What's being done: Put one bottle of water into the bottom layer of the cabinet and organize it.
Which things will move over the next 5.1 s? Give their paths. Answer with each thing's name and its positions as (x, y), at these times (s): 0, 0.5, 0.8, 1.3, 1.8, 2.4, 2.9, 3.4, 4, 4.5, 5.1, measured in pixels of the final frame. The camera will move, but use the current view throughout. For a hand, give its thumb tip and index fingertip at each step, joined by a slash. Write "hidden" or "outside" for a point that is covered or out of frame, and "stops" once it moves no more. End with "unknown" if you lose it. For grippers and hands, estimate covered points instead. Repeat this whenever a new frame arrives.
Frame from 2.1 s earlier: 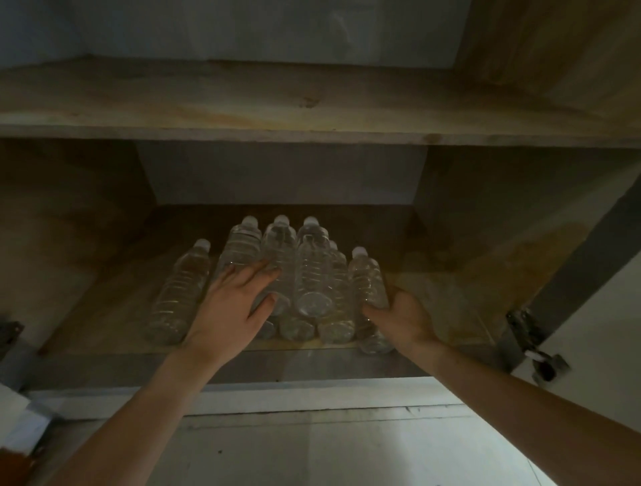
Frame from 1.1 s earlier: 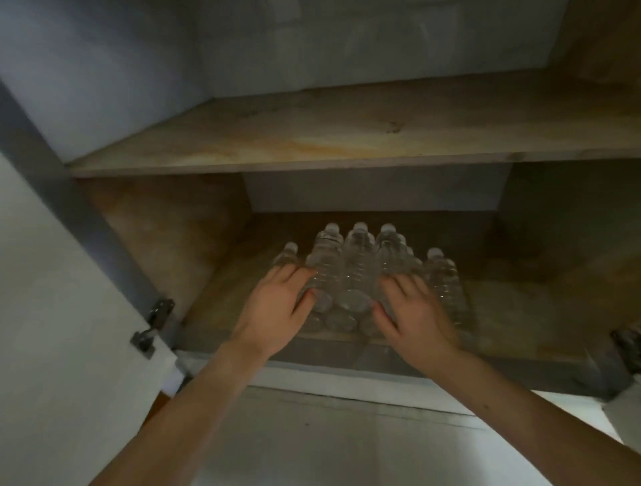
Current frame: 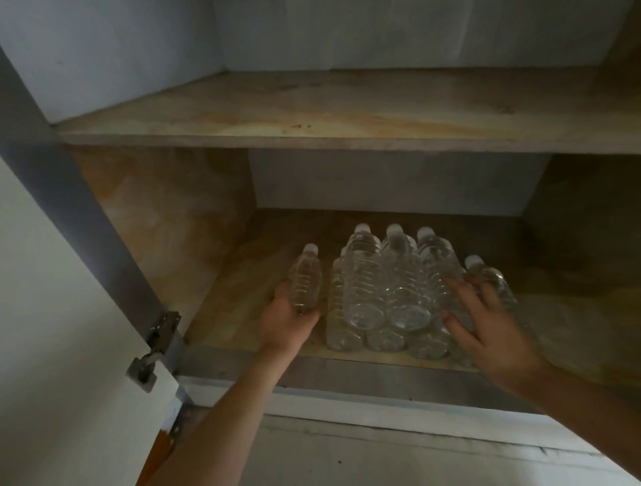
clear plastic water bottle: (304, 284) (330, 264) (431, 259) (534, 277) (528, 315) (525, 319) (536, 334) (521, 306) (513, 299) (507, 294) (500, 288)
left hand: (324, 302)/(306, 286) (349, 291)/(325, 259) (448, 293)/(423, 253) (550, 311)/(533, 280) (552, 346)/(520, 316) (556, 354)/(506, 323) (557, 392)/(519, 345) (526, 341)/(498, 311) (509, 334)/(484, 301) (419, 275)/(403, 249) (395, 313)/(367, 267)
right hand: (443, 313)/(442, 274) (467, 308)/(462, 276) (520, 312)/(514, 285) (574, 320)/(569, 290) (567, 327)/(560, 303) (545, 349)/(531, 314) (541, 348)/(529, 310) (537, 354)/(522, 329) (535, 355)/(519, 328) (524, 303)/(514, 275) (485, 304)/(488, 269)

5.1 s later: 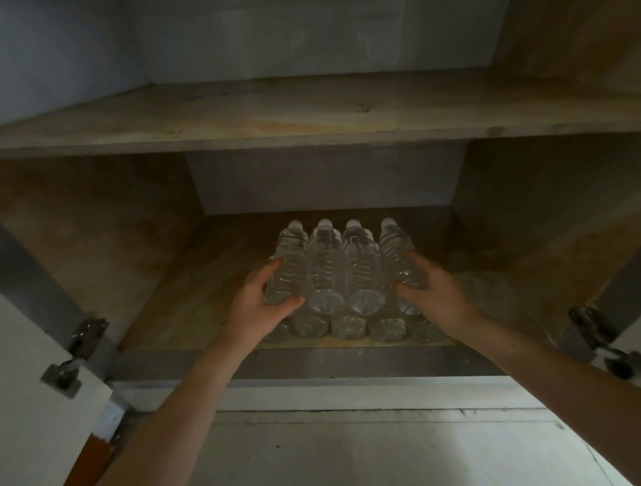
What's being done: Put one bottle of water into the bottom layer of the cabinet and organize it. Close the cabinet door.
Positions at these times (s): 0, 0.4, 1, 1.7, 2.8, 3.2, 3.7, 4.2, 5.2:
left hand: (308, 298)/(287, 259) (321, 301)/(309, 269) (348, 296)/(337, 260) (374, 316)/(369, 293) (382, 345)/(375, 325) (328, 442)/(324, 411) unknown
right hand: (390, 283)/(395, 252) (361, 302)/(355, 268) (386, 306)/(383, 268) (411, 318)/(423, 280) (426, 343)/(428, 316) (425, 419)/(423, 394) unknown

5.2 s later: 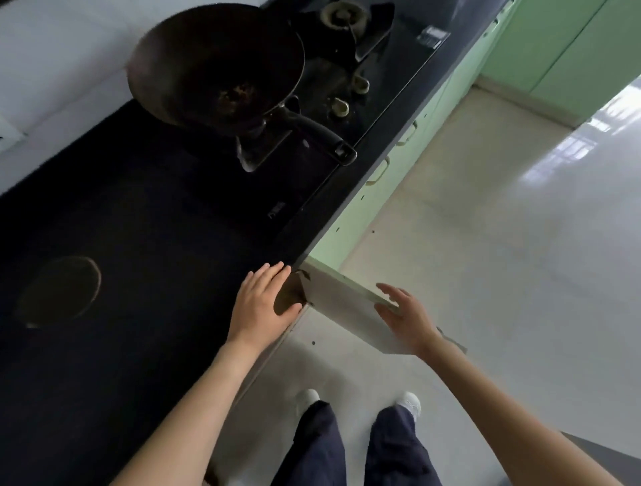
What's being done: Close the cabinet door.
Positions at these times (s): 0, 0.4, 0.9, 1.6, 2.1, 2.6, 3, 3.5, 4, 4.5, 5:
pale green cabinet door: (359, 311) (360, 324) (309, 359) (253, 363) (250, 348) (248, 366) stops
left hand: (298, 302)/(286, 269) (271, 310)/(266, 289) (246, 336)/(239, 311) (221, 360)/(222, 326) (218, 361)/(222, 326) (219, 360)/(223, 327) (134, 393)/(151, 351) outside outside outside outside
right hand: (378, 306)/(377, 289) (375, 323)/(366, 312) (301, 357)/(310, 325) (246, 365)/(271, 320) (235, 357)/(263, 314) (250, 356)/(260, 316) (226, 356)/(222, 315) (76, 474)/(67, 438) outside outside outside

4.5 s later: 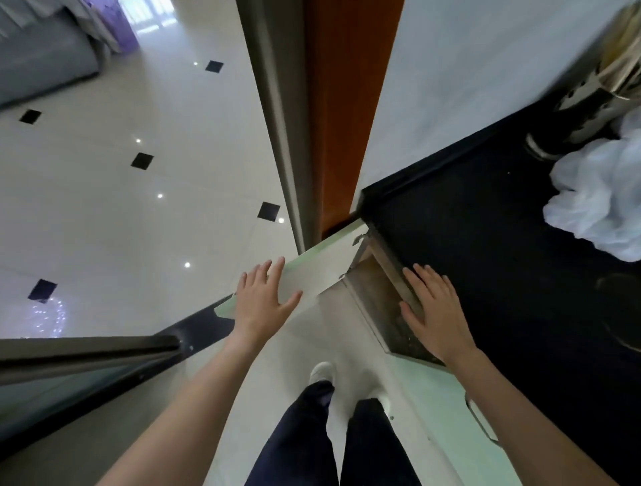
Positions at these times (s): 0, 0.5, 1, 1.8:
pale green cabinet door: (295, 276) (337, 286) (381, 319) (405, 310)
left hand: (299, 288)/(281, 258) (322, 327)/(320, 301) (376, 352)/(373, 316) (442, 332)/(421, 302)
right hand: (403, 302)/(407, 271) (417, 307)/(414, 276) (447, 321)/(438, 291) (444, 319)/(438, 289)

